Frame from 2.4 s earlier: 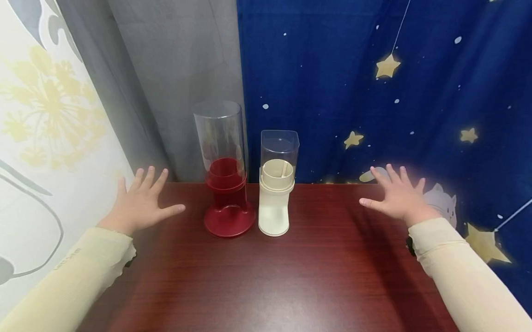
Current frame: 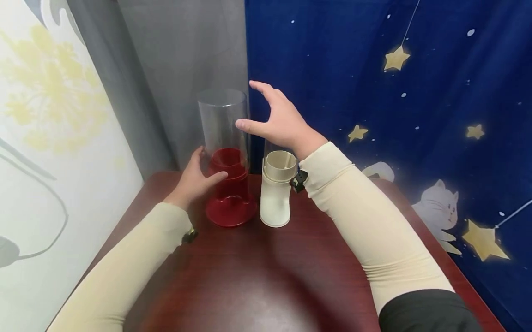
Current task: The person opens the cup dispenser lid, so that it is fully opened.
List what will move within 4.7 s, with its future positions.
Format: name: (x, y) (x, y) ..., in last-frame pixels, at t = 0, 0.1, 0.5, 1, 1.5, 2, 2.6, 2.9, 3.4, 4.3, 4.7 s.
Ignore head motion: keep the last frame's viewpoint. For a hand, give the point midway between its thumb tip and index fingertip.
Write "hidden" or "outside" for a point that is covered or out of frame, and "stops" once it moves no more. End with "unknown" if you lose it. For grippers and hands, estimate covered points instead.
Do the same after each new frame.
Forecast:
tall round clear plastic cover: (225, 135) (225, 135) (225, 135) (225, 134) (226, 134) (226, 134) (227, 132) (227, 131) (226, 131) (229, 115) (232, 122)

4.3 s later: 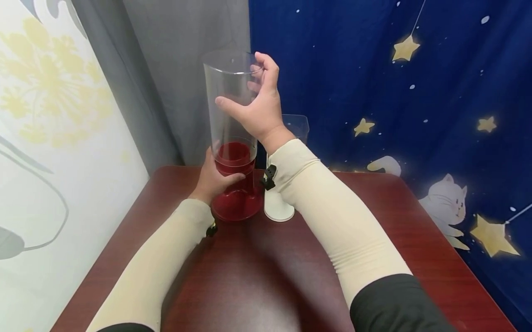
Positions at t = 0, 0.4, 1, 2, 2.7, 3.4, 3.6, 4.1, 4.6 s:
tall round clear plastic cover: (232, 109) (235, 116) (245, 128) (275, 168) (300, 187) (319, 184) (320, 185) stops
right hand: (232, 75) (236, 80) (250, 94) (283, 143) (307, 169) (325, 170) stops

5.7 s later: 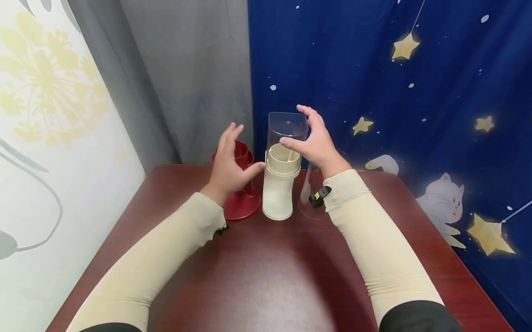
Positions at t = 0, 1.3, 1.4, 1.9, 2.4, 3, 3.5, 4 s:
short squarish clear plastic cover: (286, 141) (287, 141) (287, 141) (286, 142) (286, 140) (287, 139) (290, 126) (299, 122)
left hand: (248, 144) (275, 157) (275, 157) (274, 158) (274, 157) (273, 157) (273, 158) (279, 159)
right hand: (286, 122) (283, 130) (283, 130) (282, 132) (282, 129) (283, 128) (288, 118) (301, 106)

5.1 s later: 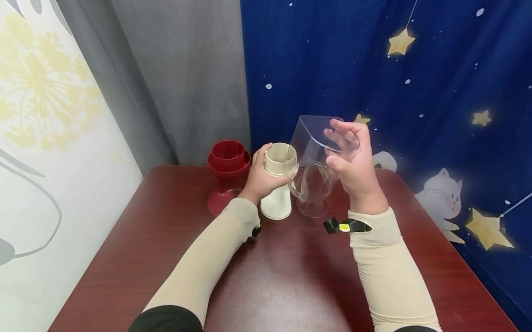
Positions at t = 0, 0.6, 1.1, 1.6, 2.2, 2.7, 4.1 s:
short squarish clear plastic cover: hidden (334, 182) (352, 195) (365, 200) (365, 198) (360, 196) (356, 194)

